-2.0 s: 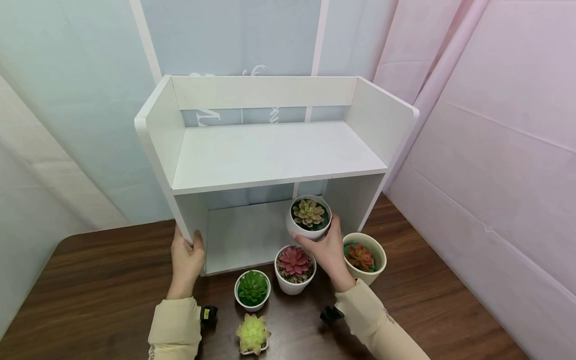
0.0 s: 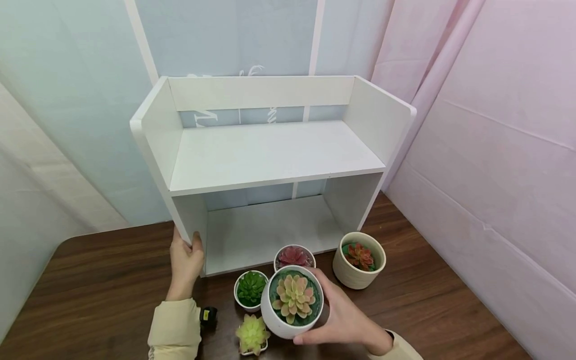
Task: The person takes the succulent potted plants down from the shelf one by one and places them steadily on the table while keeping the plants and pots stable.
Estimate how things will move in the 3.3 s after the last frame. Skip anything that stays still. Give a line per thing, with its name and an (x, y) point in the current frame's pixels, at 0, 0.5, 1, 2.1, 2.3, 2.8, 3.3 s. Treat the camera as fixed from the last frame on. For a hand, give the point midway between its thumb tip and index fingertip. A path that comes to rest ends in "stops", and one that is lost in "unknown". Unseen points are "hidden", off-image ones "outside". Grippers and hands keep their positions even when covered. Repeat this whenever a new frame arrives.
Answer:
pink-green succulent in round white pot: (292, 301) (294, 322) (297, 320) stops
right hand: (299, 305) (301, 324) (304, 324) (307, 327) stops

